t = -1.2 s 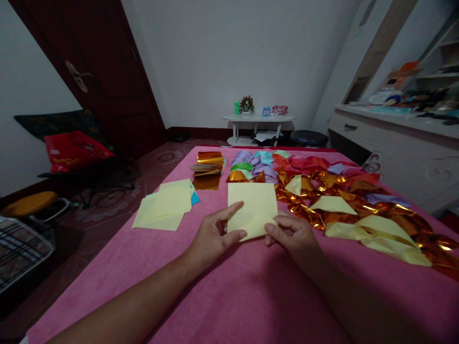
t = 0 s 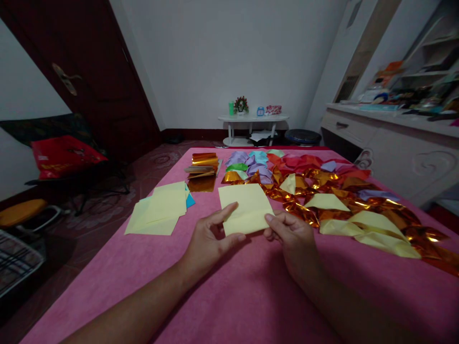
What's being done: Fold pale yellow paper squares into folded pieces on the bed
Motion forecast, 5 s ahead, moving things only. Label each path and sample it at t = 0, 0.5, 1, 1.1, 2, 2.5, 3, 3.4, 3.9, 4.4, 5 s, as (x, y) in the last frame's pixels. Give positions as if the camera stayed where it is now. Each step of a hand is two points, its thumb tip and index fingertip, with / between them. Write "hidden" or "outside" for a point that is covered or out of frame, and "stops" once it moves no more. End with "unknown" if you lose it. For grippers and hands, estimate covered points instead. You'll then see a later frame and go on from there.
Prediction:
pale yellow paper square: (246, 208) (245, 207) (245, 208) (245, 208) (246, 207) (245, 210) (243, 232) (243, 230) (243, 229) (236, 234) (241, 239)
left hand: (247, 236)/(237, 202) (245, 231)/(235, 202) (244, 231)/(235, 202) (244, 231)/(235, 202) (240, 224)/(234, 203) (238, 225)/(233, 204) (232, 247)/(236, 221) (233, 247)/(243, 234) (248, 249)/(259, 243) (236, 263)/(244, 262) (250, 276)/(240, 267)
right hand: (266, 215)/(269, 231) (266, 215)/(267, 228) (265, 216)/(270, 227) (266, 216)/(270, 227) (264, 216)/(269, 227) (262, 216)/(270, 213) (259, 237)/(257, 226) (260, 238)/(258, 228) (263, 236)/(258, 230) (234, 258)/(233, 224) (253, 292)/(255, 240)

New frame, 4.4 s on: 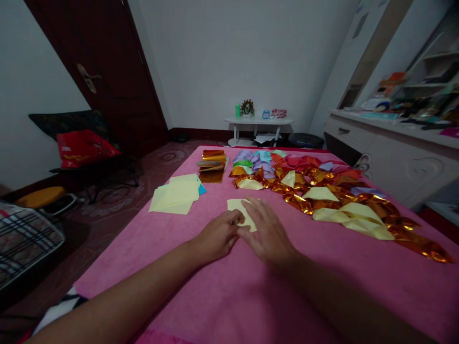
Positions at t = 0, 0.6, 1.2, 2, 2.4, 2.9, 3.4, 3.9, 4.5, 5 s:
pale yellow paper square: (243, 213) (248, 217) (247, 218) (246, 207) (250, 212) (252, 214) (246, 200) (248, 195) (252, 196) (250, 201)
left hand: (243, 235)/(249, 236) (254, 243)/(245, 239) (249, 273)/(242, 230) (257, 227)/(251, 223) (245, 215)/(241, 214) (242, 204)/(239, 212) (235, 194)/(231, 206) (239, 189)/(239, 186) (239, 186)/(227, 172) (244, 193)/(246, 187)
right hand: (242, 229)/(242, 205) (256, 256)/(259, 220) (256, 247)/(258, 220) (261, 225)/(252, 219) (259, 213)/(252, 212) (264, 206)/(266, 218) (272, 199)/(267, 201) (262, 194)/(266, 192) (269, 189)/(270, 176) (266, 195)/(262, 189)

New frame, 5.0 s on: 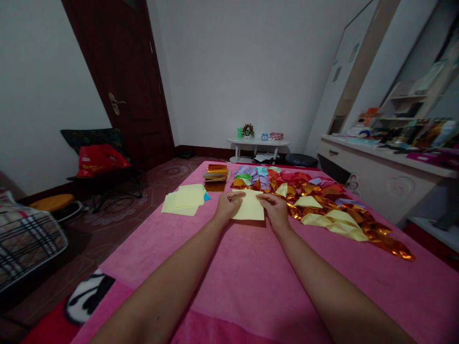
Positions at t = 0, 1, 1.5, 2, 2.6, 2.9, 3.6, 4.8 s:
right hand: (261, 200)/(257, 195) (253, 206)/(253, 194) (254, 205)/(254, 193) (256, 201)/(255, 197) (257, 201)/(257, 199) (257, 201)/(257, 197) (262, 198)/(259, 196) (265, 198)/(268, 196)

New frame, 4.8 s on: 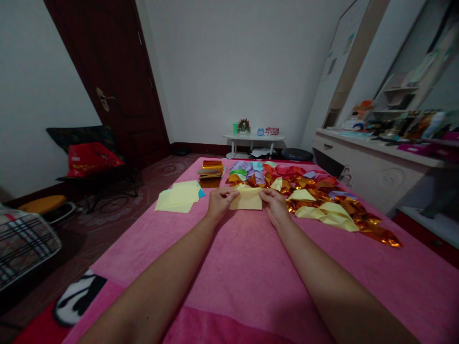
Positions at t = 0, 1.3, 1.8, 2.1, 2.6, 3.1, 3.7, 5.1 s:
left hand: (238, 192)/(238, 192) (237, 191)/(237, 193) (237, 191)/(236, 195) (238, 191)/(232, 194) (242, 195)/(243, 195) (245, 196)/(247, 199) (237, 192)/(237, 195) (240, 195)/(238, 196)
right hand: (259, 192)/(263, 191) (262, 189)/(265, 190) (262, 190)/(265, 191) (262, 190)/(265, 192) (254, 195)/(255, 189) (245, 199)/(244, 197) (257, 195)/(253, 195) (261, 191)/(259, 193)

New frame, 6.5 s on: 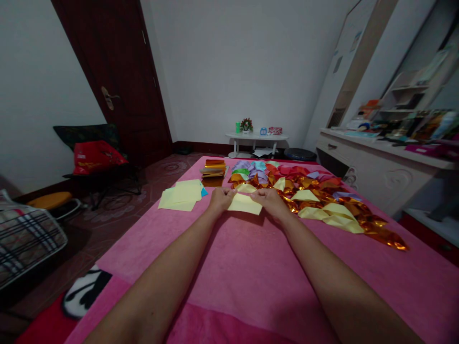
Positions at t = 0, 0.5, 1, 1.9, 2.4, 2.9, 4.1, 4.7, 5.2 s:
pale yellow paper square: (245, 204) (241, 188) (243, 198) (238, 206) (240, 202) (239, 202) (237, 201) (239, 197) (232, 193)
right hand: (250, 196)/(250, 199) (251, 194)/(248, 182) (247, 194)/(253, 201) (247, 205)/(246, 205) (252, 202)/(252, 199) (251, 201)/(252, 202) (248, 200)/(247, 199) (251, 198)/(250, 198) (252, 197)/(247, 196)

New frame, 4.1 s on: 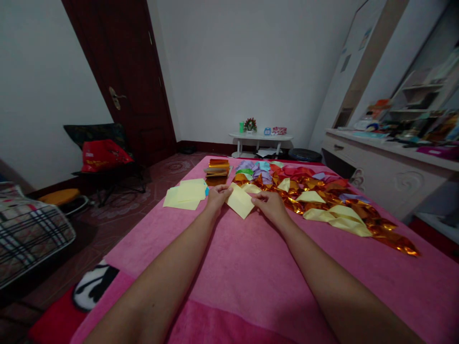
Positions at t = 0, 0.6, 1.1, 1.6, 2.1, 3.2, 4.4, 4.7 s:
pale yellow paper square: (240, 201) (243, 197) (236, 193) (241, 187) (243, 188) (252, 186) stops
left hand: (237, 188)/(233, 188) (236, 186)/(234, 188) (231, 188)/(230, 189) (239, 190)/(238, 190) (241, 193)/(242, 190) (250, 209)/(252, 199) (247, 196)/(247, 199) (247, 196)/(247, 200)
right hand: (252, 200)/(250, 199) (254, 198)/(253, 198) (256, 197)/(251, 196) (259, 194)/(254, 190) (260, 193)/(259, 190) (255, 196)/(259, 197) (251, 201)/(254, 200) (252, 201)/(252, 199)

